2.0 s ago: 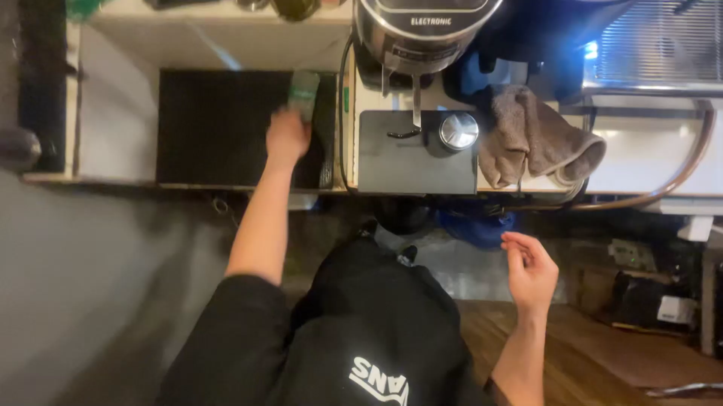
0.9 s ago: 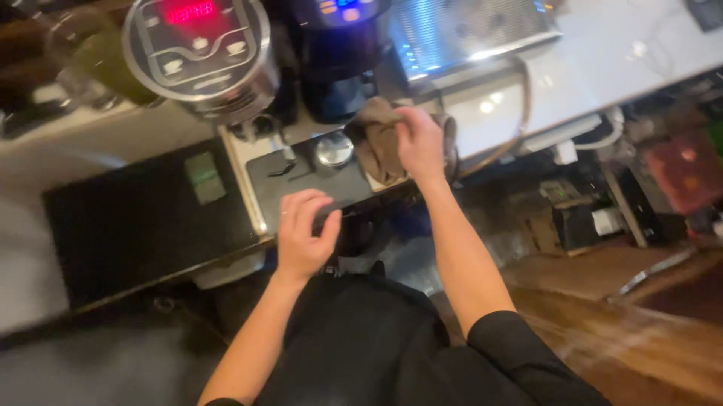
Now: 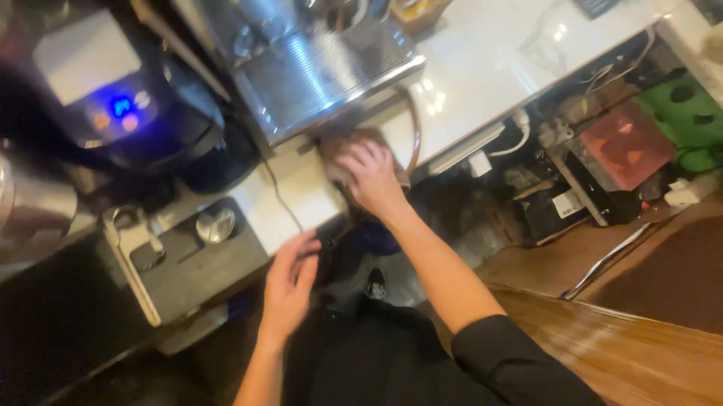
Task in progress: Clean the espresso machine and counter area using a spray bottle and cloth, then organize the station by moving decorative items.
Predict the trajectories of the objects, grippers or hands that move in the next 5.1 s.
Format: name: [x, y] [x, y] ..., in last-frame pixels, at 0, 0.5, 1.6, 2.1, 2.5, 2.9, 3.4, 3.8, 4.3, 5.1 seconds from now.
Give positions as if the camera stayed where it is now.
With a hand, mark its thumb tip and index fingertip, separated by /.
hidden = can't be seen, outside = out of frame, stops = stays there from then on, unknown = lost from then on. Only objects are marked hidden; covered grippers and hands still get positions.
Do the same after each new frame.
brown cloth: [352, 156] [465, 94] [481, 15] [533, 31] outside [515, 12] outside [544, 44] [494, 58] [511, 53]
black calculator: hidden outside outside outside outside outside outside outside outside [581, 8]
left hand: [312, 259]/[312, 235] [388, 213]/[397, 203] [451, 17]/[452, 14] outside outside outside outside [499, 41]/[484, 59] [509, 148]/[501, 148] outside/[537, 7]
right hand: [355, 184]/[338, 159] [483, 115]/[466, 75] [475, 19]/[465, 1] [527, 39]/[519, 7] [499, 9]/outside [488, 31]/[483, 2] outside [538, 66]/[515, 53] [503, 52]/[491, 50] [603, 45]/[609, 25]

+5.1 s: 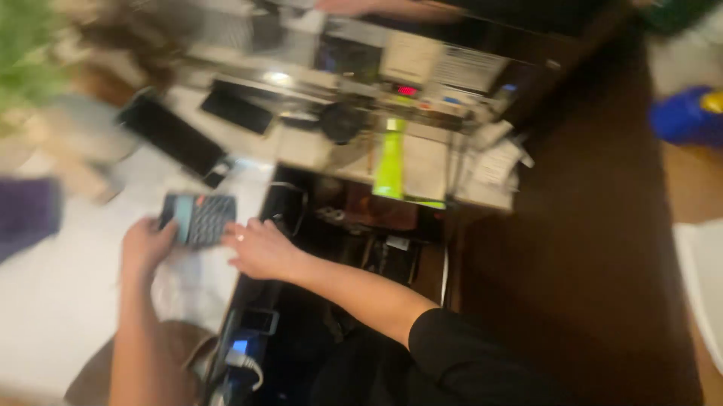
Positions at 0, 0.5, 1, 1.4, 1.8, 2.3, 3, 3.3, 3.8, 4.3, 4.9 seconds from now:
black calculator: [200, 220] [389, 224] [650, 164] hidden hidden hidden hidden hidden [721, 195] stops
black stapler: [293, 127] [293, 127] [293, 127] [293, 127] [293, 127] [297, 126] [303, 125] [261, 137] [664, 82] outside outside
left hand: [174, 223]/[167, 235] [355, 221]/[353, 218] [647, 173]/[623, 163] [654, 192]/[633, 189] [378, 287]/[378, 278] outside [255, 355]/[254, 364] [253, 254]/[221, 230] [615, 117]/[638, 66] [699, 45]/outside [614, 185]/[602, 186]
right hand: [232, 264]/[224, 240] outside [698, 122]/outside [631, 175]/[685, 135] [299, 225]/[300, 227] [206, 117]/[208, 95] [277, 127]/[280, 123] [255, 150]/[261, 132] [592, 208]/[674, 195] [590, 237]/[632, 225] [563, 249]/[568, 263]

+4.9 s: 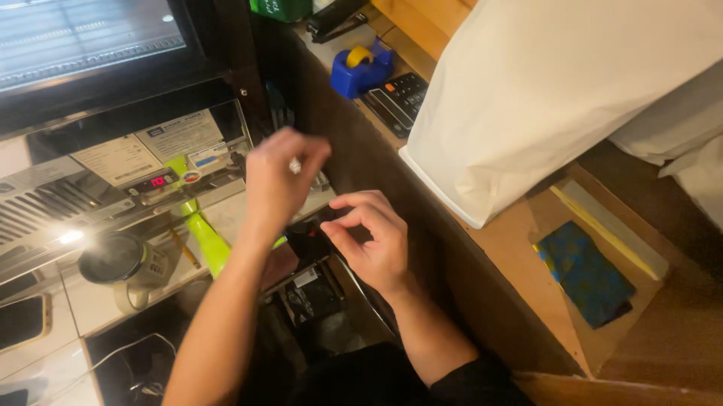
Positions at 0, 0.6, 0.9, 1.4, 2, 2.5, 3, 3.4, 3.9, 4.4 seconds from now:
large white bag: [542, 96] [489, 144] [534, 136] outside [627, 301] hidden hidden hidden hidden hidden
beige mug with black lid: [124, 268] [124, 268] [124, 268] [124, 268] [124, 268] [124, 268] [124, 268] [124, 268] [120, 256] [121, 252]
left hand: [331, 146]/[325, 152] [509, 228]/[470, 129] [486, 228]/[469, 153] [612, 348]/[661, 263] [402, 330]/[396, 304] outside [210, 291]/[198, 280] [142, 293]/[109, 301] [128, 283]/[132, 294] [125, 282]/[139, 298]
right hand: [322, 221]/[335, 227] [654, 116]/[622, 138] [514, 223]/[545, 214] outside [388, 341]/[371, 318] [224, 331]/[218, 329] [244, 256]/[218, 238] [164, 272]/[128, 210] [149, 271]/[112, 209] [150, 269]/[115, 204]

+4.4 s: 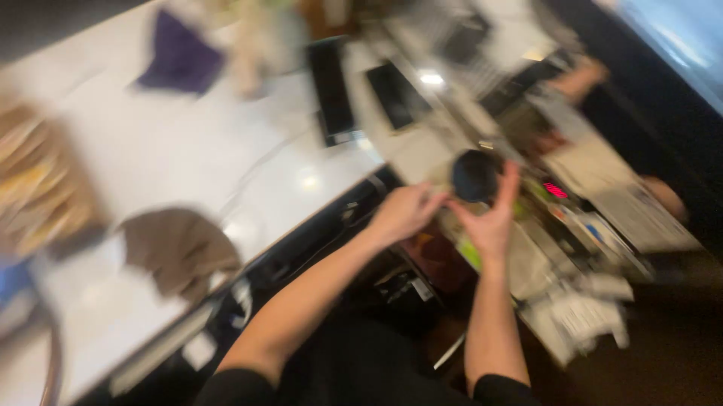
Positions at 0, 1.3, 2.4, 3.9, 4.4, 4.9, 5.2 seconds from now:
purple cloth: [181, 56] [181, 56] [181, 56] [181, 56] [164, 75] [162, 127] [182, 148]
phone on black stand: [329, 86] hidden [349, 88] [423, 119] stops
clear spray bottle with black trigger: hidden hidden hidden outside outside [164, 55] [188, 92]
white vase with flowers: [282, 39] [282, 39] [282, 39] [272, 34] [286, 49] [264, 19] [257, 25]
left hand: [448, 195]/[430, 204] outside [209, 308]/[213, 297] [188, 97]/[158, 65] [160, 6]/[157, 1] [149, 67]/[151, 65] [184, 101]/[181, 88]
right hand: [452, 200]/[518, 162] [577, 330]/[577, 322] [336, 130]/[374, 85] outside [283, 40]/[307, 38] outside [211, 113]/[222, 51]

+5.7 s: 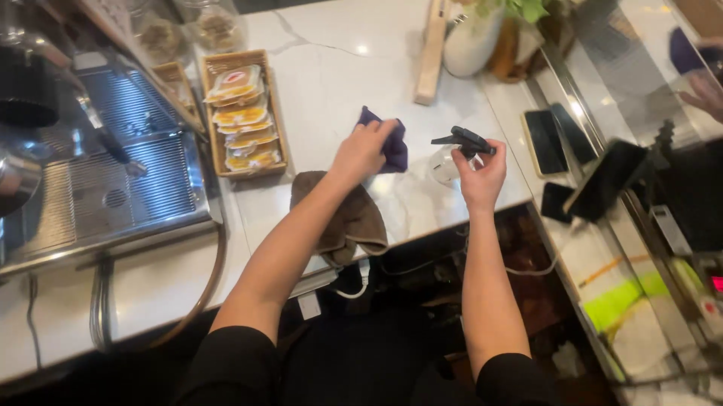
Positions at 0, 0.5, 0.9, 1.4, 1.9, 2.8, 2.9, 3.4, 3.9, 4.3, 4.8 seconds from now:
purple cloth: [385, 141] [482, 217] [524, 245] [524, 223] [518, 226] [446, 167] [447, 180] [451, 216] [455, 229] [452, 221] [405, 207]
clear spray bottle with black trigger: [458, 158] [546, 279] [604, 324] [560, 270] [588, 232] [510, 167] stops
left hand: [381, 160]/[397, 123] [512, 211]/[534, 211] [554, 225]/[577, 232] [580, 233]/[577, 203] [506, 238]/[523, 202] [447, 211]/[454, 189] [455, 213]/[460, 202] [416, 192]/[426, 160] [424, 221]/[441, 187] [401, 210]/[414, 197] [384, 217]/[397, 201]
right hand: [451, 154]/[480, 146] [543, 270]/[548, 253] [576, 301]/[586, 279] [543, 254]/[564, 239] [564, 209]/[582, 210] [446, 210]/[493, 176] [450, 205]/[479, 173] [512, 207]/[531, 189] [520, 217]/[525, 194] [491, 228]/[496, 216] [474, 186]/[518, 154]

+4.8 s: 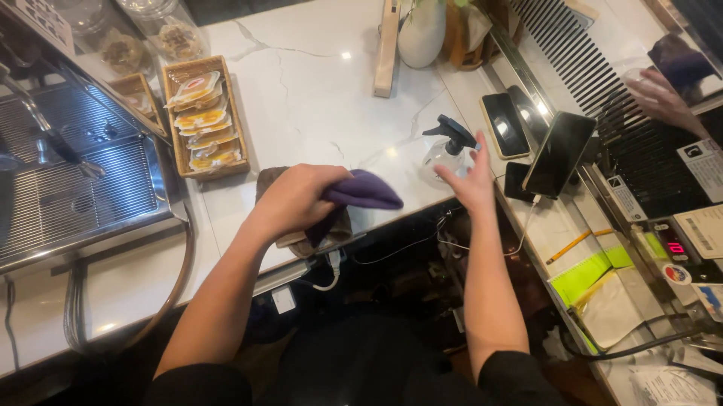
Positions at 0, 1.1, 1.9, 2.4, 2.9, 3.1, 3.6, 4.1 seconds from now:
brown cloth: [307, 223] [307, 223] [271, 233] [222, 240] [240, 264] [319, 195] [304, 139] [265, 215]
purple cloth: [359, 192] [440, 135] stops
clear spray bottle with black trigger: [450, 151] [461, 103] [450, 119] stops
left hand: [336, 202]/[347, 186] [434, 196]/[441, 168] [291, 234]/[282, 202] [220, 324]/[217, 306] [209, 336]/[211, 339] [229, 318]/[223, 330] [273, 268]/[275, 262] [218, 293]/[212, 304]
right hand: [434, 169]/[475, 136] [459, 96]/[474, 92] [297, 219]/[292, 188] [255, 223]/[252, 192] [278, 241]/[267, 221] [335, 179]/[340, 162] [310, 138]/[316, 118] [288, 203]/[287, 183]

